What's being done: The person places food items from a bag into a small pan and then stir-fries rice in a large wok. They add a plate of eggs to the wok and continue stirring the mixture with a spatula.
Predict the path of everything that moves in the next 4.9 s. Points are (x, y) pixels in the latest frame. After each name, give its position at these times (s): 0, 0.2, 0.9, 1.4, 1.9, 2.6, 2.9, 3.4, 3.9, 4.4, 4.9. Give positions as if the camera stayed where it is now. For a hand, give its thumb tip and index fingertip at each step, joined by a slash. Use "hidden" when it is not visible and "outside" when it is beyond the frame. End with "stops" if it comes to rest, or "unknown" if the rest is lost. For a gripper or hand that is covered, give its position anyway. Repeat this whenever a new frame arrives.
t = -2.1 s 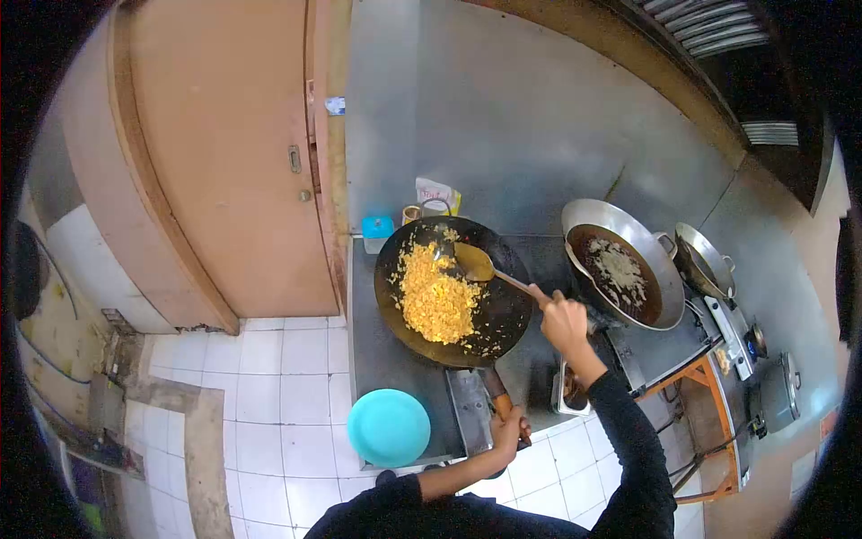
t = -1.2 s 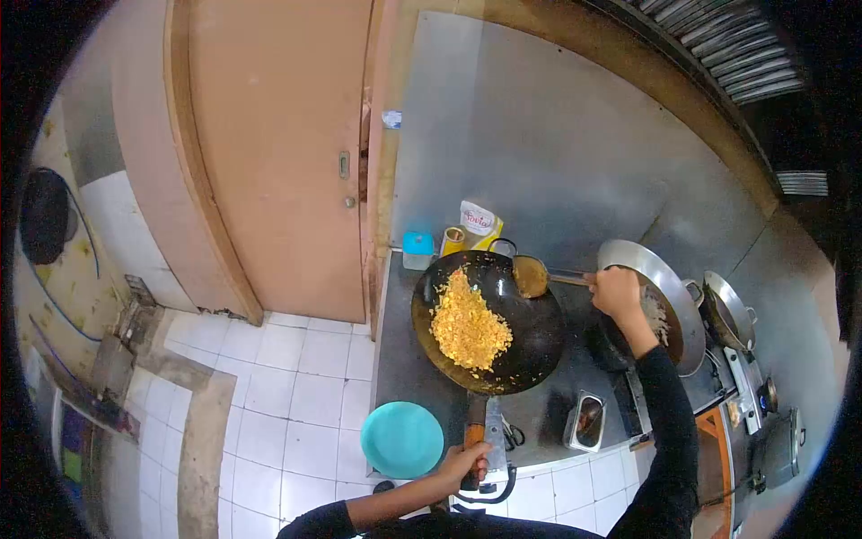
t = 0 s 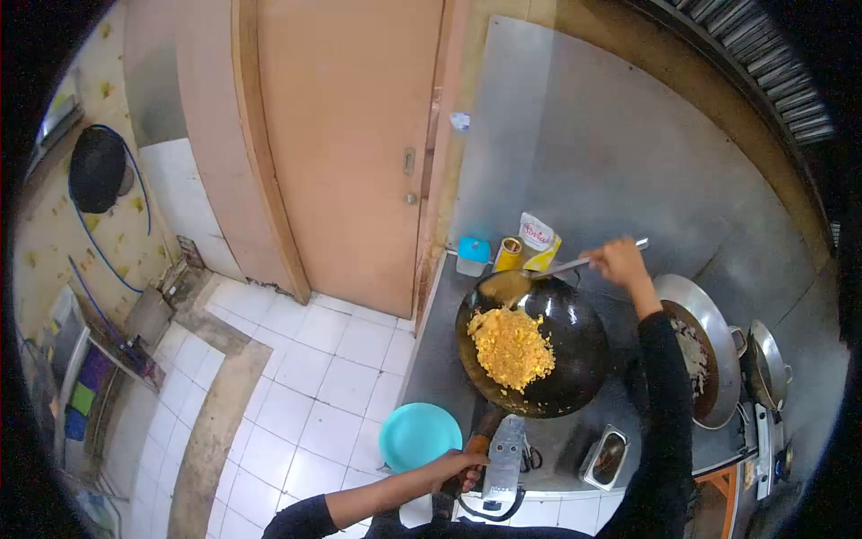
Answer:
large black wok with wooden handle: (532, 344) (534, 343) (523, 329) (525, 342) (528, 338) (531, 334) (531, 341) (532, 339) (531, 335) (528, 342) (530, 332)
long metal spatula: (562, 267) (538, 277) (614, 366) (577, 349) (561, 354) (567, 394) (570, 388) (574, 356) (570, 386) (563, 371) (557, 376)
left hand: (491, 458)/(478, 468) (485, 456)/(469, 465) (548, 458)/(544, 467) (555, 468)/(548, 477) (536, 465)/(530, 473) (511, 459)/(505, 464) (514, 465)/(507, 474) (519, 466)/(513, 473) (526, 466)/(520, 471) (537, 471)/(533, 478) (539, 463)/(534, 469)
right hand: (596, 265)/(590, 258) (571, 260)/(562, 255) (640, 364)/(651, 355) (596, 377)/(597, 360) (570, 372)/(579, 371) (586, 392)/(593, 394) (583, 397)/(591, 401) (597, 391)/(593, 369) (580, 383)/(588, 382) (579, 383)/(587, 381) (571, 393)/(573, 384)

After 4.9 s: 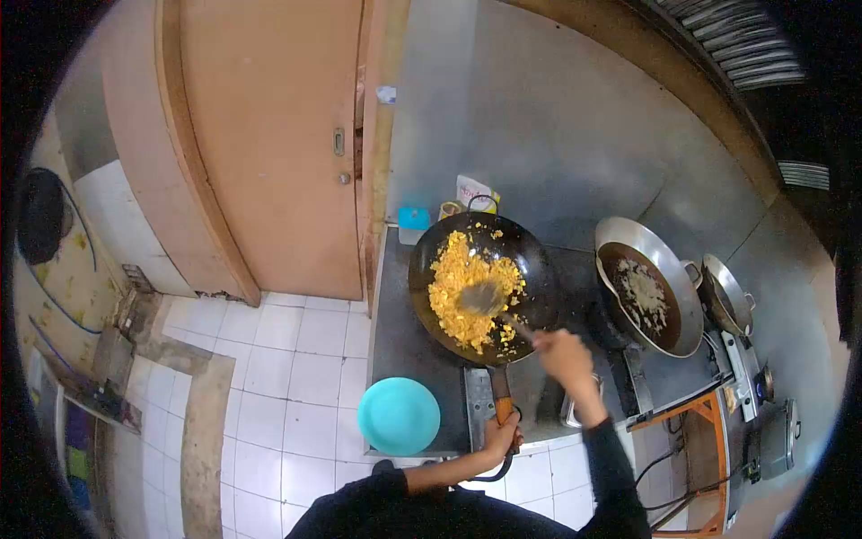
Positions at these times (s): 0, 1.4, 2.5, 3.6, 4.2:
long metal spatula: (519, 326) (528, 300) (529, 324) (529, 348) (535, 339)
right hand: (536, 341)/(536, 332) (555, 325)/(553, 310) (545, 333)/(552, 331) (539, 340)/(543, 338) (551, 343)/(556, 339)

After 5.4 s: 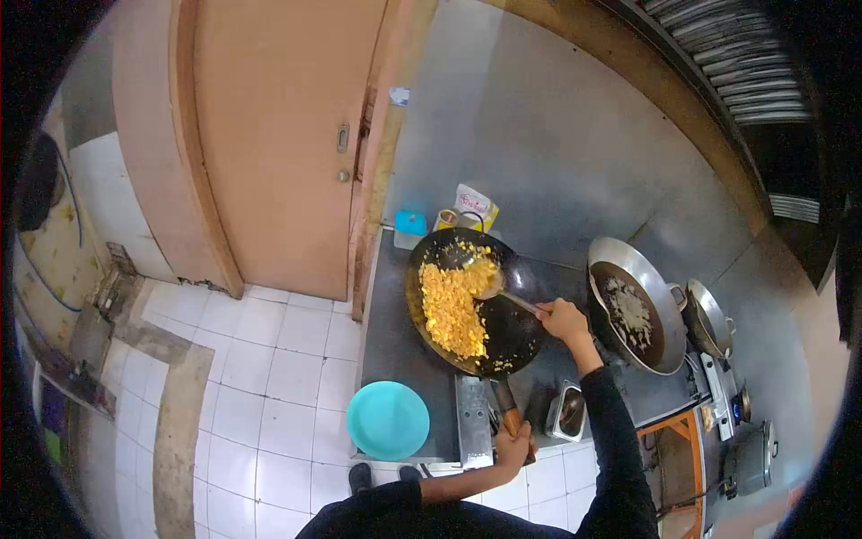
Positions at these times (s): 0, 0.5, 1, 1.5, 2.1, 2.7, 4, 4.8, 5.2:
long metal spatula: (523, 303) (534, 307) (559, 308) (524, 276) (547, 265) (530, 251) (572, 299) (533, 323) (517, 350)
left hand: (528, 422)/(522, 425) (517, 424)/(513, 429) (527, 414)/(523, 421) (516, 424)/(512, 428) (498, 429)/(493, 433) (472, 429)/(467, 440) (471, 424)/(465, 434) (507, 430)/(500, 429) (505, 431)/(498, 428)
right hand: (544, 317)/(548, 310) (573, 353)/(561, 323) (579, 315)/(586, 308) (554, 290)/(550, 280) (566, 271)/(569, 266) (560, 258)/(555, 250) (603, 296)/(608, 291) (555, 350)/(554, 337) (529, 343)/(541, 344)

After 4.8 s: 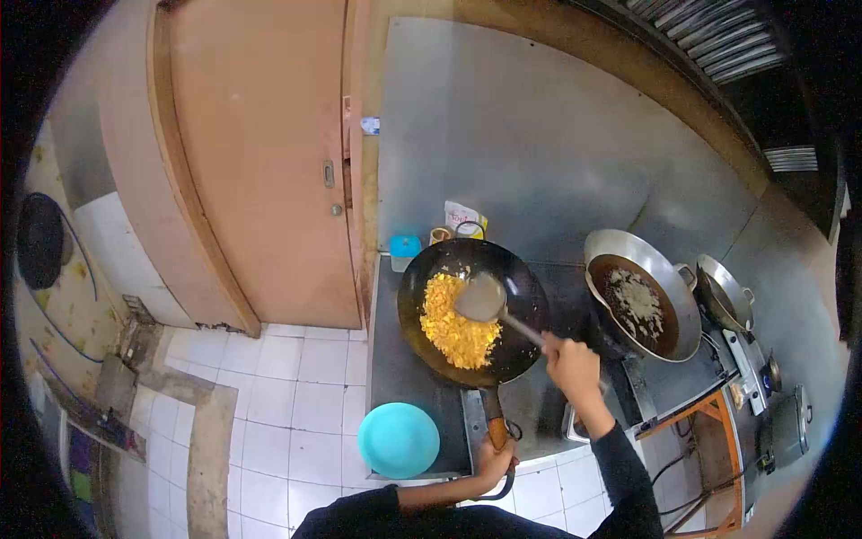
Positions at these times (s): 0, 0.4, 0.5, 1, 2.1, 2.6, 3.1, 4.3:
long metal spatula: (523, 329) (512, 358) (492, 334) (513, 325) (529, 349) (531, 328) (511, 344) (533, 349)
right hand: (549, 353)/(546, 341) (522, 349)/(537, 349) (513, 344)/(527, 347) (525, 347)/(529, 337) (541, 347)/(555, 344) (555, 353)/(549, 338) (523, 339)/(536, 338) (535, 348)/(558, 351)

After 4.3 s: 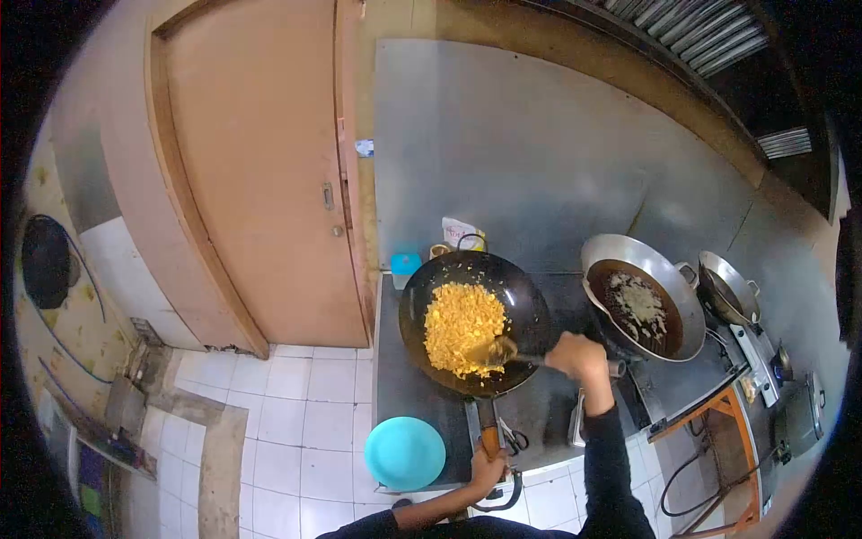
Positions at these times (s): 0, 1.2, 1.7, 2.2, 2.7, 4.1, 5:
long metal spatula: (531, 358) (520, 375) (523, 314) (533, 332) (523, 359) (513, 345) (550, 329)
left hand: (509, 448)/(500, 444) (519, 448)/(507, 445) (529, 451)/(517, 446) (526, 450)/(515, 446) (547, 437)/(534, 437) (468, 454)/(452, 459) (387, 421)/(373, 418)
right hand: (533, 358)/(556, 359) (533, 370)/(542, 368) (551, 338)/(547, 321) (567, 363)/(557, 338) (550, 355)/(559, 355) (529, 351)/(542, 349) (578, 350)/(573, 336)

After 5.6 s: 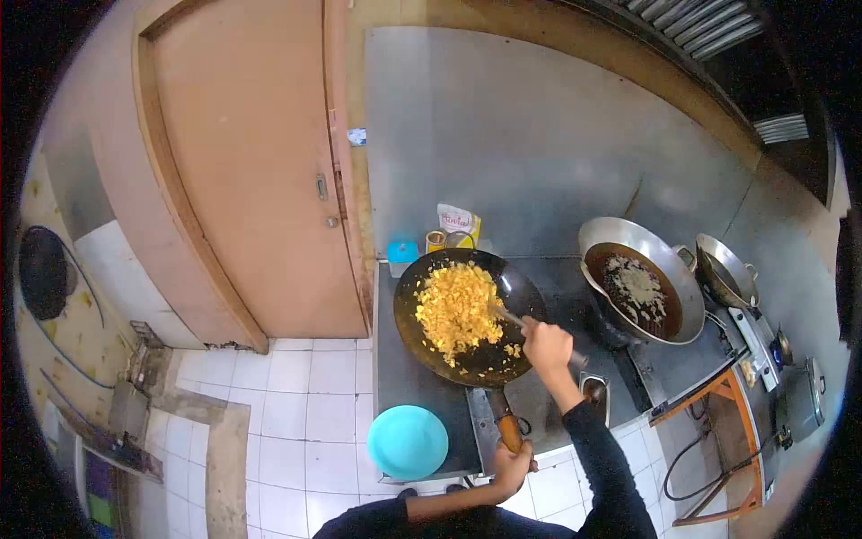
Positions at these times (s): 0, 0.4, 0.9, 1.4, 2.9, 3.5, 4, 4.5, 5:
long metal spatula: (513, 318) (521, 332) (502, 333) (511, 310) (508, 324) (552, 352) (520, 305) (567, 330) (523, 264)
left hand: (528, 441)/(524, 445) (524, 441)/(519, 443) (512, 444)/(507, 445) (509, 449)/(502, 448) (522, 449)/(516, 448) (524, 438)/(514, 436) (517, 441)/(508, 443) (513, 441)/(507, 443) (485, 446)/(476, 448)
right hand: (527, 334)/(529, 326) (542, 351)/(538, 338) (522, 341)/(528, 338) (530, 329)/(530, 322) (526, 332)/(535, 330) (563, 346)/(575, 344) (551, 322)/(544, 308) (583, 332)/(589, 328) (548, 266)/(553, 261)

